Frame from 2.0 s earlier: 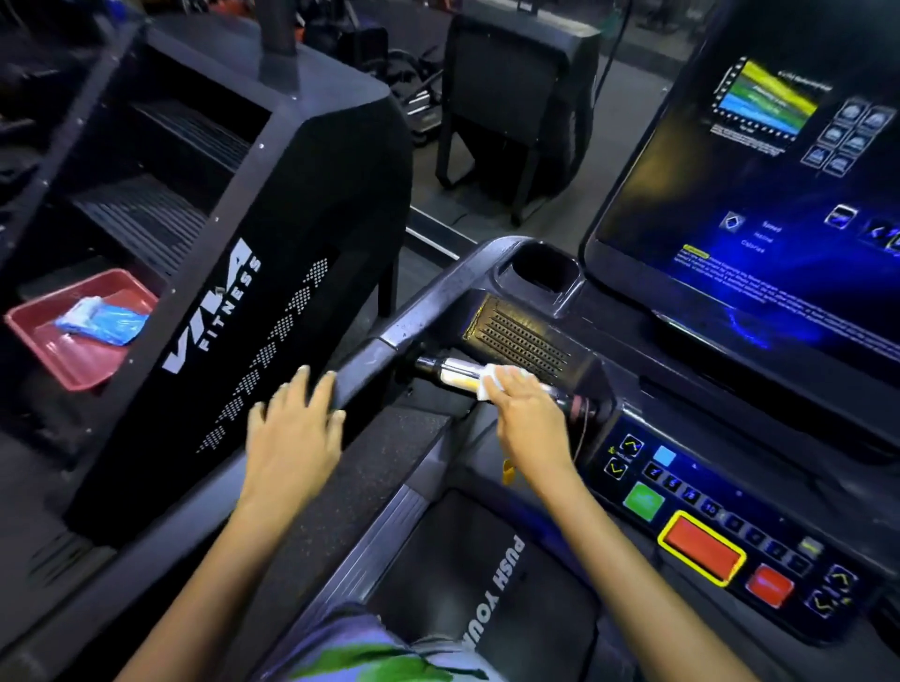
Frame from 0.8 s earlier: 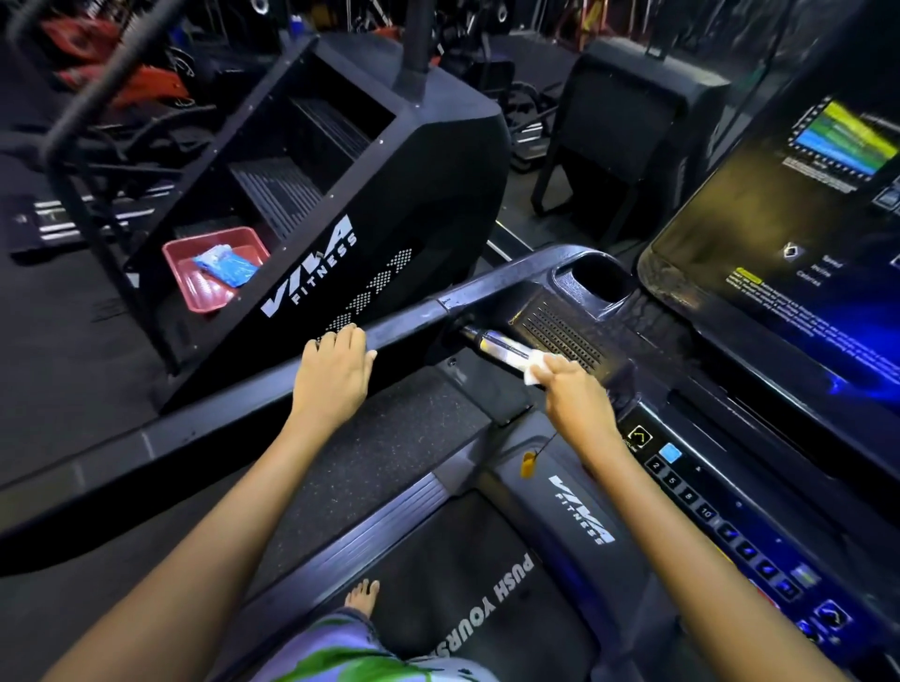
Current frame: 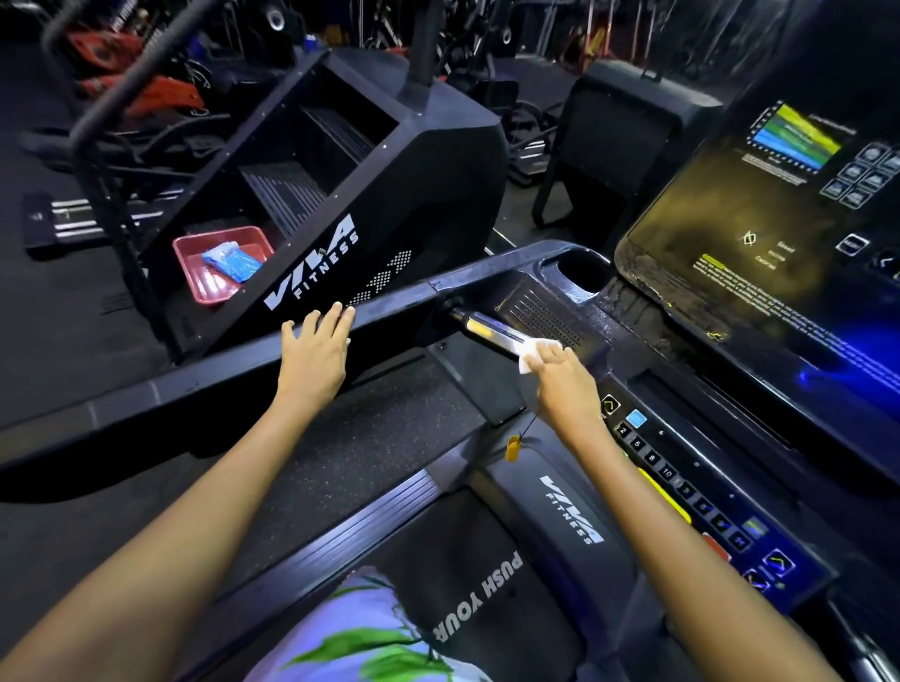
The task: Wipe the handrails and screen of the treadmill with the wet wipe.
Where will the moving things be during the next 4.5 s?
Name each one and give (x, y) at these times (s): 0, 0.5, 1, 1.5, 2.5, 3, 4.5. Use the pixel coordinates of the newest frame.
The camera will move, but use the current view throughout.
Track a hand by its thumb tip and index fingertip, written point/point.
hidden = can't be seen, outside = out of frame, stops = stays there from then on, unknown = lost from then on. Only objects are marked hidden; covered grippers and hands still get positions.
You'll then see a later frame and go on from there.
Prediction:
white wet wipe: (533, 353) (506, 333) (547, 267) (554, 242) (539, 290) (522, 301) (561, 357)
left hand: (338, 345)/(339, 315) (394, 312)/(381, 301) (491, 273)/(484, 259) (513, 276)/(507, 244) (508, 259)/(507, 247) stops
right hand: (548, 376)/(531, 359) (518, 332)/(503, 330) (560, 280)/(546, 285) (543, 247)/(548, 252) (535, 314)/(536, 297) (534, 325)/(536, 323) (591, 356)/(561, 365)

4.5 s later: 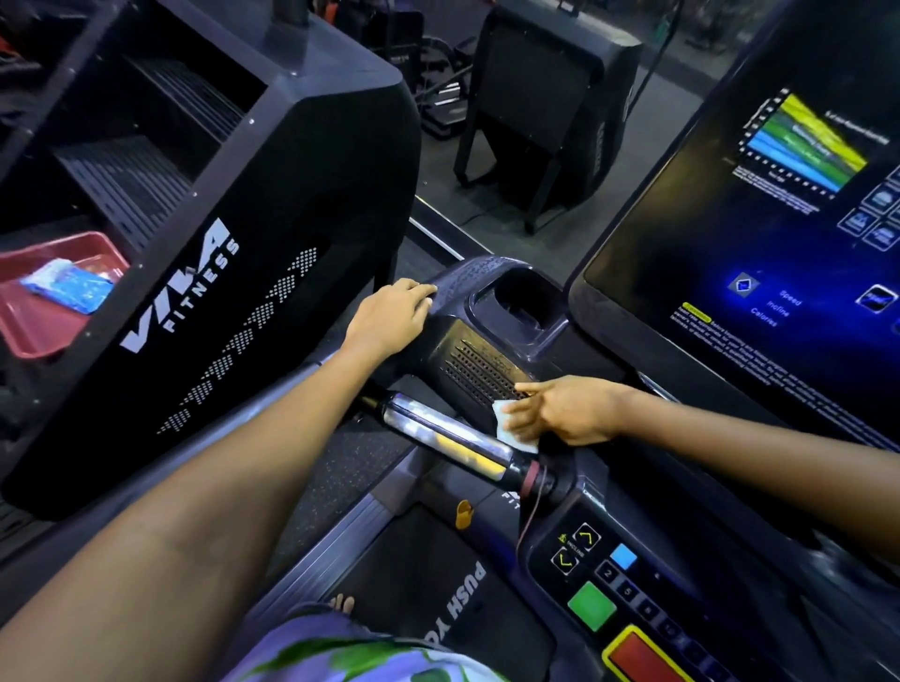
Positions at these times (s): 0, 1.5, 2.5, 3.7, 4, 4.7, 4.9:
white wet wipe: (512, 425) (579, 380) (568, 403) (635, 474) (656, 489) (685, 511) (653, 482)
left hand: (425, 297)/(432, 286) (508, 367)/(504, 342) (529, 370)/(526, 335) (559, 406)/(549, 373) (635, 502)/(624, 476) (624, 499)/(612, 473) (627, 500)/(613, 474)
right hand: (549, 424)/(512, 432) (613, 415)/(600, 393) (553, 422)/(560, 422) (647, 494)/(632, 486) (679, 496)/(653, 475) (695, 512)/(679, 507) (669, 499)/(641, 480)

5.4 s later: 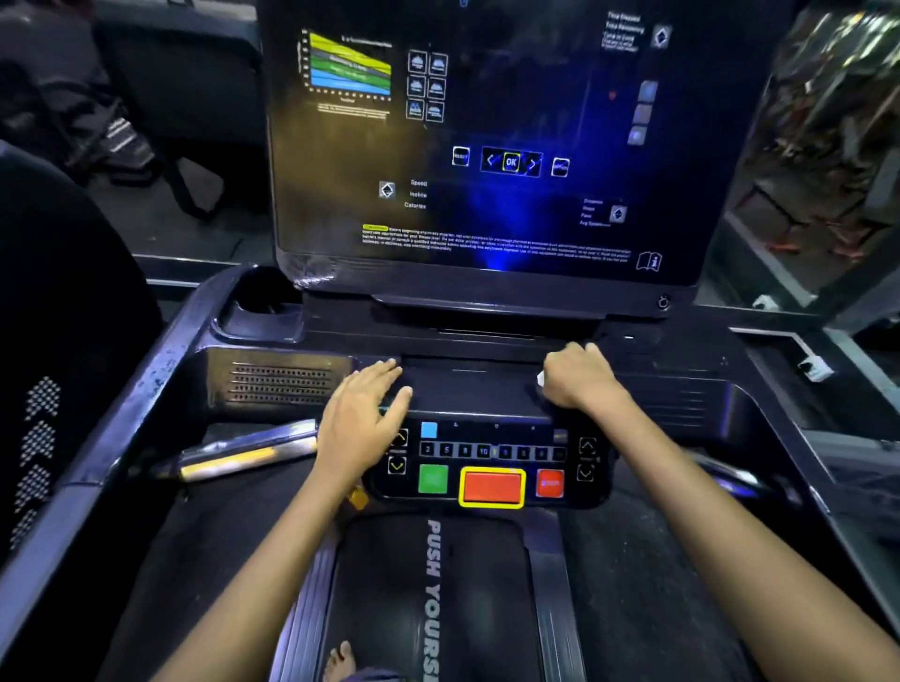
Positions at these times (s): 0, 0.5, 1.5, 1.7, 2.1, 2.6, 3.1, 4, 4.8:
white wet wipe: (541, 378) (470, 397) (500, 391) (487, 400) (587, 409) (696, 459) (667, 447) (657, 438) (618, 421)
left hand: (407, 390)/(397, 371) (399, 388)/(395, 368) (392, 383)/(396, 366) (395, 382)/(397, 366) (445, 394)/(424, 375) (627, 432)/(603, 409) (618, 419)/(599, 396) stops
right hand: (547, 370)/(552, 370) (477, 421)/(475, 428) (515, 420)/(475, 398) (500, 432)/(462, 398) (592, 435)/(569, 413) (700, 478)/(695, 461) (647, 521)/(674, 442) (641, 515)/(648, 433) (621, 485)/(625, 415)

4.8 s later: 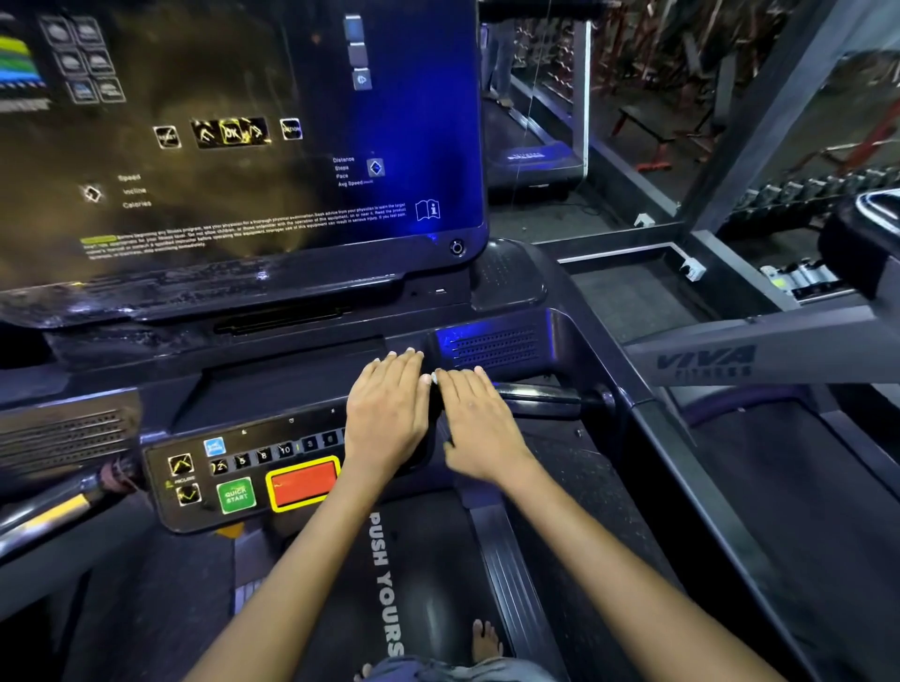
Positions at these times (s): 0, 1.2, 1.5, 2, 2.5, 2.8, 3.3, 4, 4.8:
white wet wipe: (436, 377) (576, 416) (503, 386) (455, 391) (499, 362) (507, 293) (492, 292) (502, 259) (483, 266)
left hand: (418, 370)/(408, 354) (417, 372)/(407, 356) (416, 371)/(407, 357) (418, 372)/(410, 361) (427, 327)/(406, 346) (437, 339)/(417, 336) (428, 340)/(418, 330) (440, 315)/(423, 257) (441, 317)/(423, 256)
right hand: (451, 438)/(441, 369) (553, 431)/(578, 406) (495, 404)/(493, 377) (456, 401)/(444, 388) (503, 366)/(492, 358) (500, 309)/(495, 300) (487, 311)/(479, 290) (496, 274)/(489, 259) (480, 291)/(459, 279)

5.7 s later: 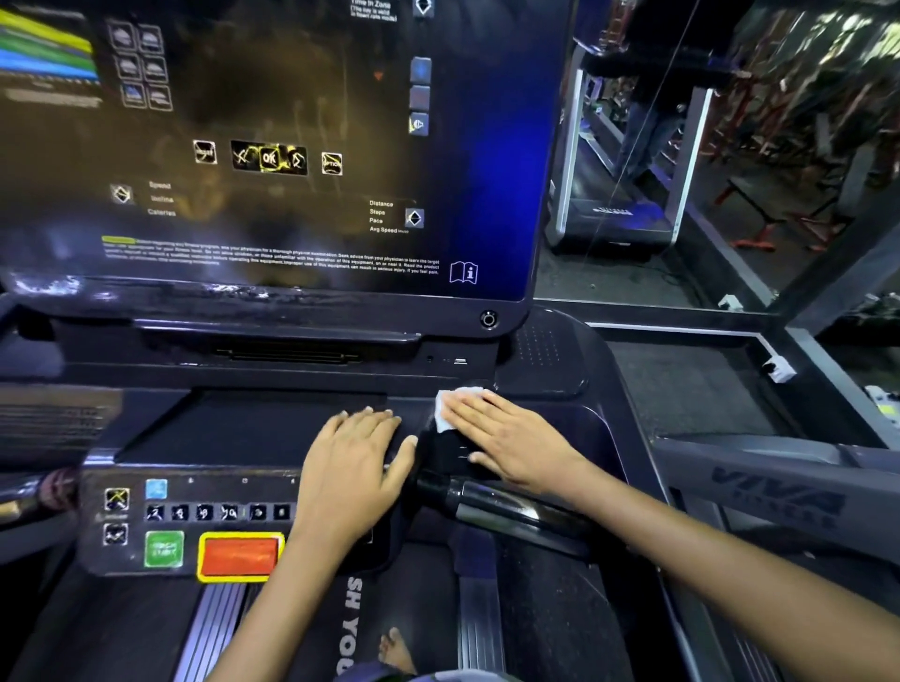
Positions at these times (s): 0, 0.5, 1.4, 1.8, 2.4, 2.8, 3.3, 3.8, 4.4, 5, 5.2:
white wet wipe: (453, 406) (473, 426) (461, 438) (490, 445) (452, 451) (560, 425) (588, 453) (617, 506) (563, 511) (541, 508) (554, 509)
left hand: (407, 438)/(390, 431) (406, 438)/(392, 433) (405, 437)/(391, 429) (404, 436)/(392, 430) (405, 436)/(391, 430) (403, 438)/(389, 431) (404, 437)/(390, 429) (404, 437)/(390, 428) (402, 437)/(390, 437) (400, 439)/(385, 444) (401, 439)/(385, 451)
right hand: (474, 451)/(457, 405) (506, 467)/(476, 417) (497, 476)/(462, 437) (533, 468)/(493, 443) (500, 472)/(468, 464) (584, 448)/(560, 433) (587, 470)/(599, 463) (624, 526)/(631, 524) (521, 550)/(543, 483) (508, 576)/(531, 499) (516, 571)/(540, 494)

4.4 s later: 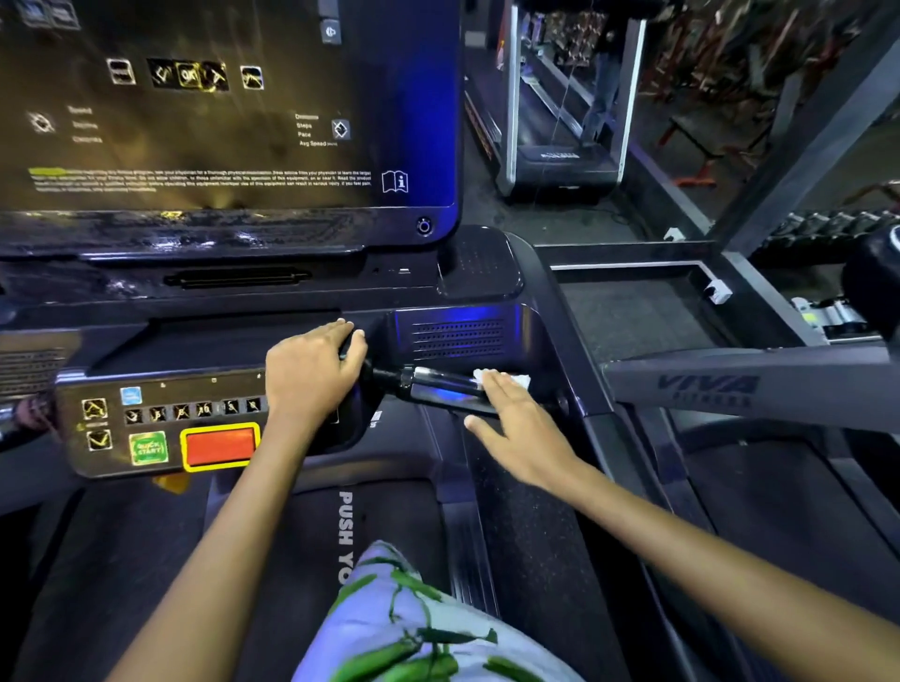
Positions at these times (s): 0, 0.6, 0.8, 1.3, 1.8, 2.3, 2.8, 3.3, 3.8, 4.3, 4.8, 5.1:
white wet wipe: (502, 380) (483, 380) (495, 381) (409, 365) (470, 383) (473, 387) (511, 395) (498, 383) (412, 385) (505, 384) (538, 411) (473, 389)
left hand: (354, 331)/(346, 339) (353, 333)/(341, 346) (354, 333)/(342, 350) (353, 330)/(342, 349) (351, 331)/(340, 346) (352, 331)/(341, 347) (352, 331)/(341, 350) (353, 332)/(342, 350) (351, 331)/(341, 352) (352, 335)/(342, 347) (366, 339)/(361, 331) (398, 363)/(379, 376)
right hand: (469, 414)/(485, 362) (461, 438)/(475, 374) (468, 435)/(483, 371) (404, 447)/(400, 371) (424, 452)/(461, 380) (413, 467)/(456, 385) (457, 477)/(500, 396) (460, 432)/(482, 369) (411, 484)/(399, 396) (480, 444)/(497, 372) (509, 437)/(538, 400) (461, 416)/(466, 387)

